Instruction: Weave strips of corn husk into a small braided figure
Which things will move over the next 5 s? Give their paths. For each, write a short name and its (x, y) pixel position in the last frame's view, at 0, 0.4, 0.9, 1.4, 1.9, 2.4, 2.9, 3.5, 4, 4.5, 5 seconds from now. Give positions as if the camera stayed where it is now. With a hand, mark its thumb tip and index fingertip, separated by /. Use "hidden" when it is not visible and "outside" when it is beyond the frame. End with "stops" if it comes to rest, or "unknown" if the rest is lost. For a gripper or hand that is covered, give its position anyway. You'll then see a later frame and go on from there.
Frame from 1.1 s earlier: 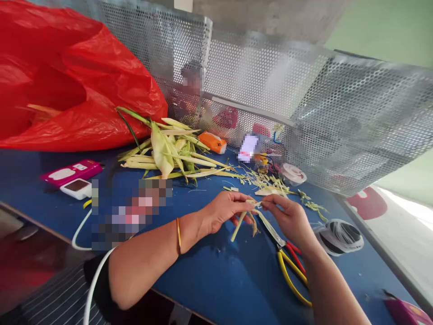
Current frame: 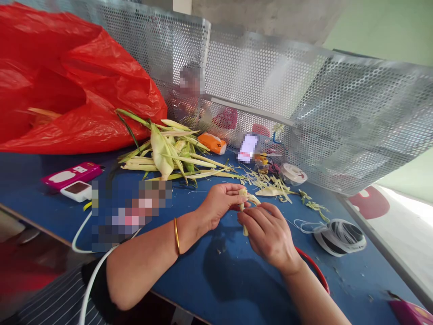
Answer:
woven corn husk strips: (244, 195) (243, 197) (241, 195) (245, 194) (246, 197) (247, 197) (253, 208) (252, 207) (252, 209) (249, 215) (252, 221)
left hand: (250, 198)/(247, 188) (249, 197)/(247, 189) (247, 199)/(245, 187) (249, 195)/(248, 187) (251, 202)/(249, 192) (250, 200)/(250, 193) (253, 204)/(247, 196) (255, 203)/(255, 216) (256, 205)/(253, 214) (253, 214)/(252, 222) (260, 217)/(258, 229)
right hand: (247, 219)/(238, 220) (243, 226)/(233, 225) (235, 230)/(230, 235) (250, 217)/(244, 205) (254, 204)/(253, 209) (266, 202)/(265, 208) (256, 198)/(256, 205) (254, 201)/(255, 205) (254, 199)/(257, 209) (254, 199)/(257, 209) (254, 200)/(252, 205)

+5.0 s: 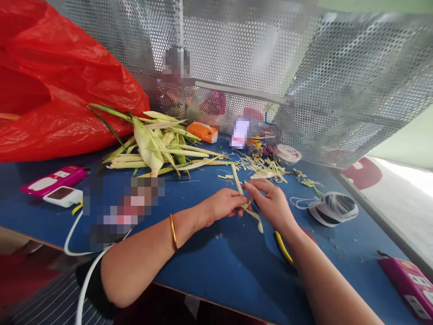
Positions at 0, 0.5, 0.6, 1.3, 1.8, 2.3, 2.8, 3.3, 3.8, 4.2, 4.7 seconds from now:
woven corn husk strips: (246, 205) (247, 212) (247, 213) (235, 179) (236, 181) (240, 183) (239, 188) (239, 184) (243, 193) (246, 196) (249, 202)
left hand: (252, 200)/(252, 212) (251, 215)/(254, 226) (253, 216)/(252, 227) (245, 181)/(247, 180) (245, 181)/(246, 178) (244, 184)/(249, 182) (245, 189)/(243, 191) (238, 177)/(242, 185) (249, 186)/(246, 196) (250, 194)/(250, 202) (252, 208)/(247, 220)
right hand: (245, 185)/(244, 189) (240, 190)/(245, 197) (241, 189)/(244, 196) (234, 192)/(234, 198) (237, 198)/(241, 206) (250, 179)/(243, 185) (247, 183)/(250, 186) (248, 182)/(249, 184) (247, 181)/(241, 189) (260, 176)/(259, 178) (242, 188)/(244, 194)

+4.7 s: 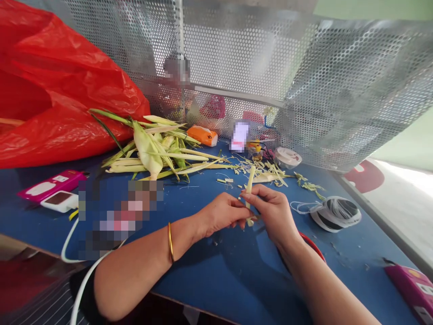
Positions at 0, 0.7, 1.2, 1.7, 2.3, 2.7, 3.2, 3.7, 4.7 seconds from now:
woven corn husk strips: (248, 208) (239, 188) (240, 191) (240, 191) (239, 193) (241, 194) (237, 189) (245, 208) (238, 186)
left hand: (252, 214)/(246, 226) (239, 185)/(238, 190) (243, 189)/(241, 195) (243, 189)/(243, 193) (243, 187)/(246, 193) (246, 189)/(246, 197) (241, 188)/(239, 191) (252, 206)/(247, 218) (240, 184)/(244, 187)
right hand: (241, 193)/(243, 199) (259, 183)/(255, 189) (243, 194)/(240, 201) (245, 191)/(241, 199) (244, 190)/(238, 189) (248, 185)/(243, 189) (237, 194)/(238, 197) (241, 193)/(240, 196) (243, 192)/(243, 197)

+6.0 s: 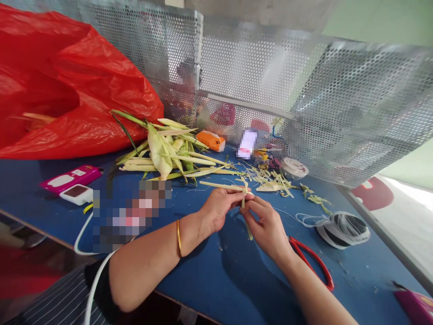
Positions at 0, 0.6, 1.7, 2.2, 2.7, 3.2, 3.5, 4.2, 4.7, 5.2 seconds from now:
woven corn husk strips: (245, 191) (241, 189) (239, 191) (240, 189) (244, 193) (247, 201) (248, 201) (241, 193) (249, 202) (248, 202)
left hand: (255, 195)/(252, 192) (245, 188)/(245, 193) (245, 187)/(250, 194) (246, 190)/(250, 192) (252, 198)/(251, 199) (254, 197)/(252, 199) (258, 197)/(255, 203) (246, 194)/(244, 194) (256, 210)/(255, 212) (260, 209)/(255, 207)
right hand: (243, 208)/(244, 221) (250, 201)/(249, 209) (247, 209)/(242, 208) (248, 206)/(242, 202) (238, 214)/(229, 213) (257, 199)/(253, 201) (256, 196)/(253, 202) (251, 196)/(251, 200) (259, 197)/(253, 199) (254, 199)/(255, 208)

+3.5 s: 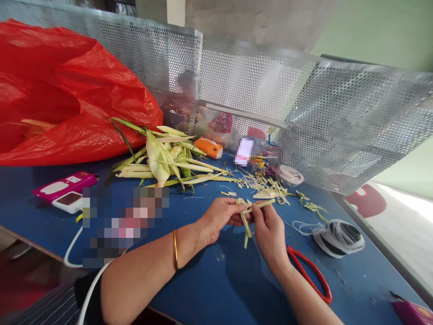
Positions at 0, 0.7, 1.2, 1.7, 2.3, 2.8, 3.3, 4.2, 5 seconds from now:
woven corn husk strips: (245, 209) (238, 201) (246, 210) (245, 210) (243, 204) (245, 207) (245, 208) (244, 207) (251, 226)
left hand: (255, 205)/(252, 211) (243, 202)/(241, 201) (253, 218)/(252, 220) (257, 217)/(252, 214) (249, 209)/(247, 210) (246, 213)/(246, 210) (247, 213)/(245, 211) (247, 214)/(246, 212) (250, 228)/(247, 234)
right hand: (253, 203)/(250, 209) (248, 204)/(248, 208) (256, 205)/(250, 207) (251, 206)/(252, 216) (274, 212)/(266, 206) (261, 202)/(260, 206) (252, 212)/(255, 220) (250, 212)/(254, 221) (248, 211)/(250, 220)

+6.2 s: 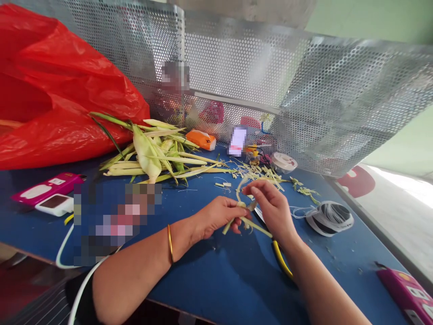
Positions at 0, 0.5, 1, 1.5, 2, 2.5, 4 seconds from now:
woven corn husk strips: (243, 209) (240, 204) (230, 188) (230, 190) (227, 189) (235, 192) (244, 212)
left hand: (253, 212)/(252, 220) (247, 210)/(248, 217) (243, 194)/(238, 194) (245, 192)/(239, 195) (243, 187)/(235, 190) (247, 198)/(236, 201) (252, 209)/(244, 219)
right hand: (254, 186)/(253, 190) (245, 193)/(244, 201) (232, 204)/(233, 213) (229, 209)/(231, 223) (227, 210)/(232, 226) (246, 194)/(248, 199) (248, 190)/(246, 197)

